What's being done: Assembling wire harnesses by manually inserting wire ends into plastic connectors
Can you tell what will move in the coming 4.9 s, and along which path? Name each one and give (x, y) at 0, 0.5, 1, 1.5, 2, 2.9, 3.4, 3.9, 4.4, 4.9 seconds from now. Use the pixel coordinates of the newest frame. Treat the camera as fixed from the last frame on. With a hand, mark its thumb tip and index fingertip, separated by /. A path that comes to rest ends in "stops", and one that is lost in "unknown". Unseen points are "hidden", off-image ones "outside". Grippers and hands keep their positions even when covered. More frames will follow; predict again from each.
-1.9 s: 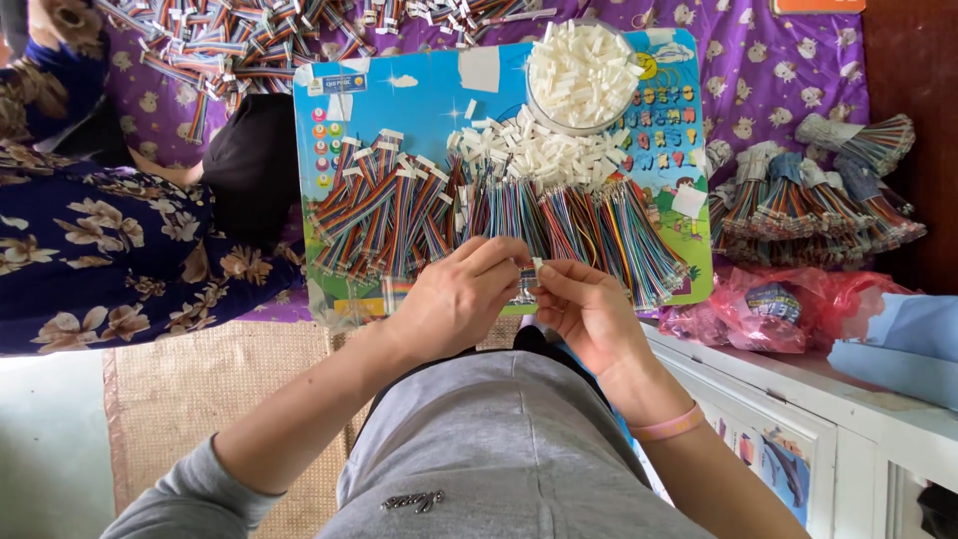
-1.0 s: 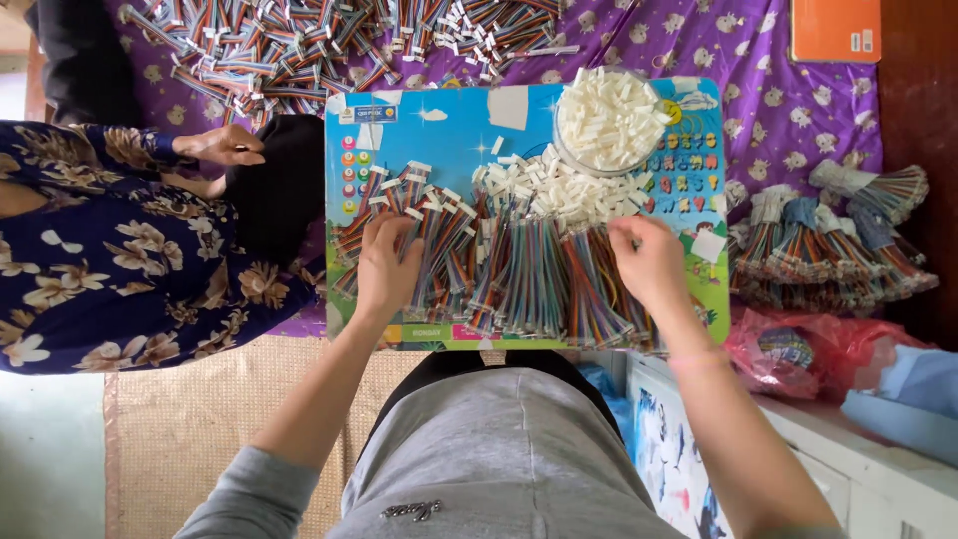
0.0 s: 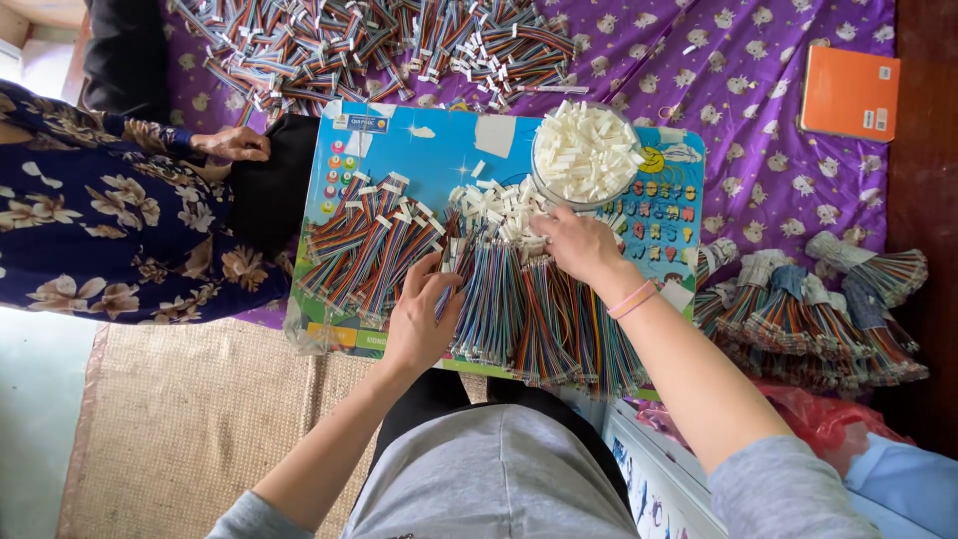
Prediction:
handful of white plastic connectors: hidden (558, 228) (572, 242) (623, 298) hidden hidden hidden hidden (616, 279) (620, 287)
rainbow ribbon cable: hidden hidden hidden hidden (608, 326) (570, 261) (534, 298) (522, 330) (511, 320) (504, 328)
left hand: (460, 297)/(461, 282) (467, 304)/(467, 289) (486, 304)/(486, 290) (513, 314)/(514, 311) (534, 311)/(532, 307) (578, 322)/(573, 342) (537, 236)/(550, 244) (573, 291)/(570, 299) (559, 286)/(562, 293) (558, 292)/(561, 301)
right hand: (551, 247)/(534, 234) (552, 231)/(546, 219) (581, 208)/(564, 221) (631, 252)/(609, 264) (596, 380)/(618, 405) (565, 344)/(562, 355) (539, 363)/(543, 374) (568, 254)/(560, 257) (574, 256)/(564, 267) (568, 262)/(559, 270)

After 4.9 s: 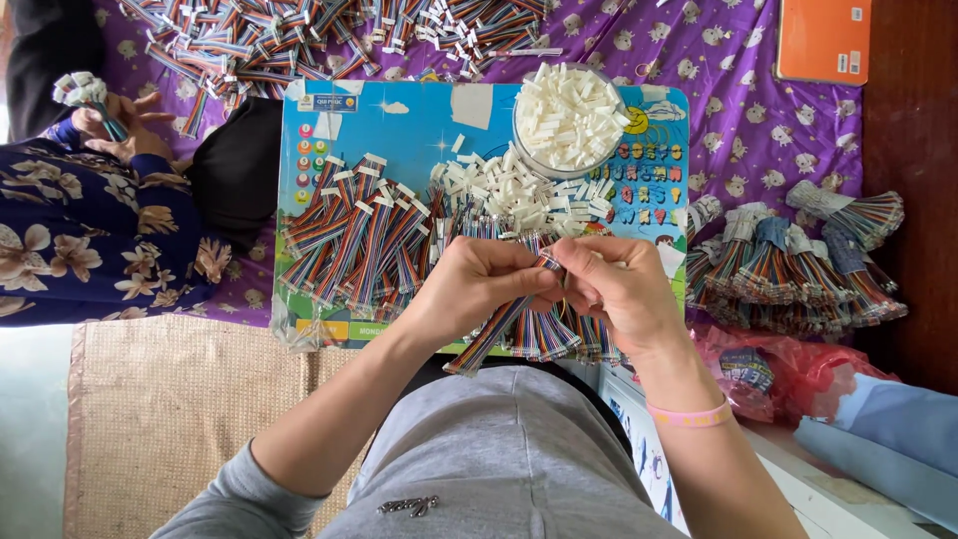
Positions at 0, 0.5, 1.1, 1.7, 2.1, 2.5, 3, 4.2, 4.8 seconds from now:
handful of white plastic connectors: (617, 266) (591, 286) (580, 317) (597, 315) (616, 320) (616, 320) (617, 326) (603, 301) (601, 300)
rainbow ribbon cable: (500, 317) (495, 306) (481, 316) (480, 318) (475, 313) (476, 313) (475, 308) (476, 310) (479, 302)
white plastic connector: hidden (578, 257) (587, 268) (596, 279) (561, 287) (560, 289) (558, 289) (548, 290) (550, 286)
left hand: (555, 277)/(558, 286) (536, 269)/(541, 273) (534, 283)/(536, 291) (545, 300)/(549, 304) (538, 307)/(540, 307) (542, 310)/(544, 310) (537, 308)/(537, 305) (533, 305)/(527, 310) (522, 283)/(529, 304)
right hand: (562, 244)/(552, 253) (590, 235)/(537, 225) (548, 278)/(531, 267) (549, 290)/(534, 266) (572, 294)/(556, 271) (572, 295)/(559, 269) (570, 294)/(557, 273) (551, 300)/(550, 288) (547, 292)/(549, 282)

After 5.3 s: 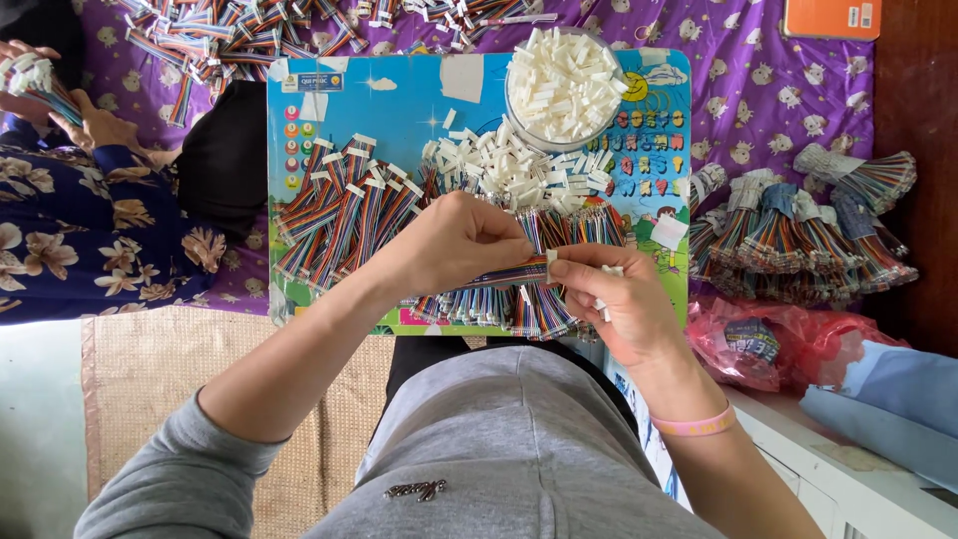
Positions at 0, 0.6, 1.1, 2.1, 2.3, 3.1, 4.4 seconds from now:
handful of white plastic connectors: (606, 296) (602, 308) (599, 315) (583, 293) (580, 290) (577, 308) (581, 304)
rainbow ribbon cable: (482, 280) (478, 297) (472, 304) (453, 293) (452, 290) (455, 287) (464, 256)
white plastic connector: (551, 264) (550, 275) (543, 283) (533, 281) (531, 278) (531, 277) (545, 258)
left hand: (525, 246)/(529, 265) (517, 249)/(518, 273) (521, 270)/(517, 294) (511, 287)/(508, 309) (516, 278)/(509, 298) (508, 279)/(507, 296) (517, 272)/(511, 273)
right hand: (550, 271)/(547, 257) (553, 282)/(547, 268) (545, 292)/(539, 277) (528, 290)/(529, 286) (527, 287)/(527, 284) (532, 282)/(527, 276) (549, 262)/(541, 255)

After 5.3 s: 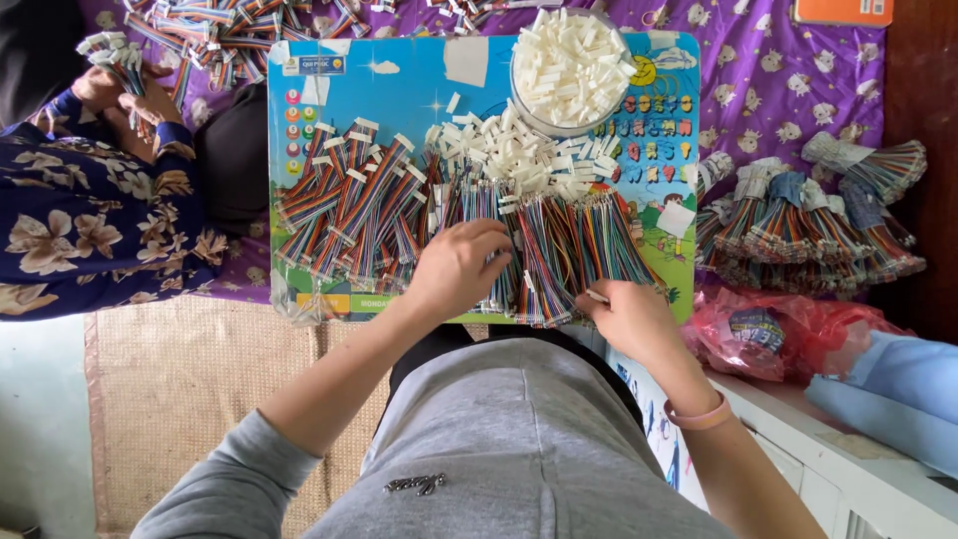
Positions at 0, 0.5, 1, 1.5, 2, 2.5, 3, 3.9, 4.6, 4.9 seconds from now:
handful of white plastic connectors: (596, 296) (698, 297) hidden hidden hidden hidden hidden hidden (615, 263) (601, 276)
rainbow ribbon cable: hidden hidden (602, 263) (637, 241) (561, 194) (553, 250) (551, 283) (557, 269) (526, 262) (513, 281)
left hand: (509, 255)/(510, 249) (557, 330)/(573, 307) (562, 323)/(567, 302) (598, 288)/(601, 289) (588, 227)/(596, 237) (577, 179)/(589, 192) (587, 252)/(566, 276) (589, 233)/(594, 249) (564, 235)/(569, 238) (573, 265)/(576, 270)
right hand: (583, 299)/(586, 297) (699, 247)/(667, 267) (608, 315)/(620, 318) (673, 278)/(663, 280) (576, 273)/(578, 275) (591, 264)/(586, 282) (585, 213)/(579, 213) (599, 197)/(592, 211) (598, 235)/(565, 200) (585, 252)/(568, 232)

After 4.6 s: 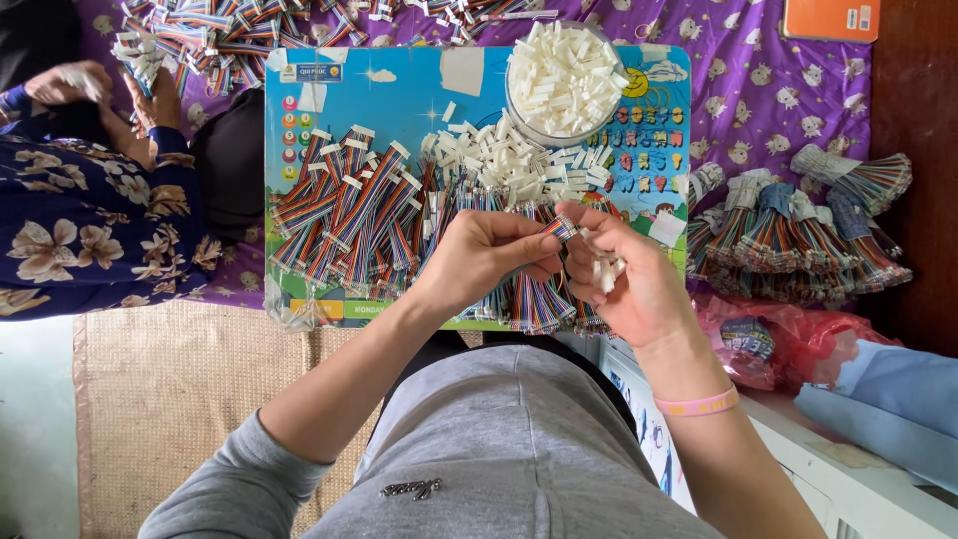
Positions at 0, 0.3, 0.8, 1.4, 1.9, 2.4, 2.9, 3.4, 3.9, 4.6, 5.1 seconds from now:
handful of white plastic connectors: (606, 271) (593, 284) (599, 299) (610, 296) (614, 301) (611, 306) (611, 316) (610, 316) (611, 317) (597, 302) (588, 293)
rainbow ribbon cable: (519, 269) (506, 288) (494, 300) (487, 295) (486, 297) (481, 297) (479, 306) (478, 304) (478, 301) (474, 305) (466, 314)
white plastic connector: hidden hidden hidden (565, 267) (566, 272) (562, 272) (559, 290) (558, 289) (559, 288) (554, 276) (542, 288)
left hand: (556, 243)/(562, 246) (565, 273)/(568, 278) (552, 293)/(554, 295) (544, 289)/(546, 289) (541, 292)/(544, 292) (539, 293)/(538, 294) (536, 310)/(541, 306) (534, 309)/(539, 306) (536, 304)/(538, 303) (534, 293)/(534, 302) (522, 302)/(526, 320)
right hand: (590, 244)/(558, 208) (577, 260)/(561, 241) (570, 278)/(554, 262) (577, 270)/(560, 254) (580, 276)/(561, 256) (571, 279)/(557, 262) (566, 294)/(554, 282) (566, 295)/(555, 280) (561, 294)/(554, 282) (556, 285)/(555, 274) (544, 296)/(542, 287)

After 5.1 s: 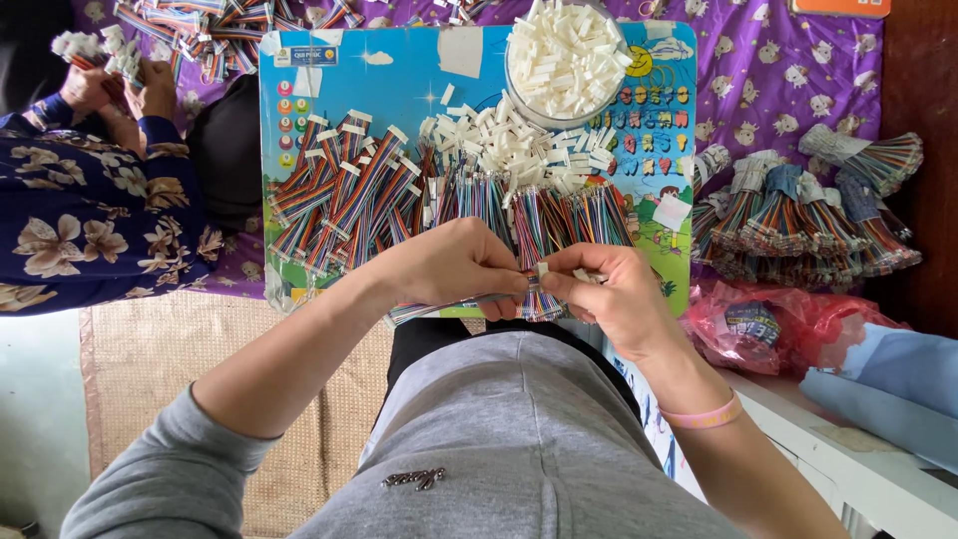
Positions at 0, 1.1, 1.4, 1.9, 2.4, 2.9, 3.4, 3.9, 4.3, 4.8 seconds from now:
handful of white plastic connectors: (588, 277) (598, 306) (593, 310) (581, 282) (579, 274) (581, 267) (578, 257) (580, 268) (582, 276) (580, 280)
rainbow ribbon cable: (464, 299) (469, 294) (472, 294) (467, 292) (468, 279) (464, 262) (467, 258) (460, 256) (461, 243) (467, 251)
white plastic connector: (542, 273) (549, 274) (545, 275) (539, 276) (542, 265) (543, 253) (544, 247) (538, 242) (545, 239) (547, 238)
left hand: (521, 287)/(525, 305) (528, 254)/(526, 268) (532, 259)/(526, 269) (516, 276)/(518, 298) (529, 265)/(512, 293) (521, 262)/(509, 280) (515, 258)/(503, 276) (517, 251)/(505, 257) (516, 242)/(520, 248) (521, 259)/(521, 258)
right hand: (543, 281)/(542, 272) (554, 279)/(546, 270) (547, 283)/(542, 276) (534, 284)/(535, 276) (539, 274)/(541, 268) (543, 262)/(542, 253) (545, 255)/(543, 246) (540, 249)/(537, 244) (553, 241)/(541, 235) (550, 245)/(538, 239)

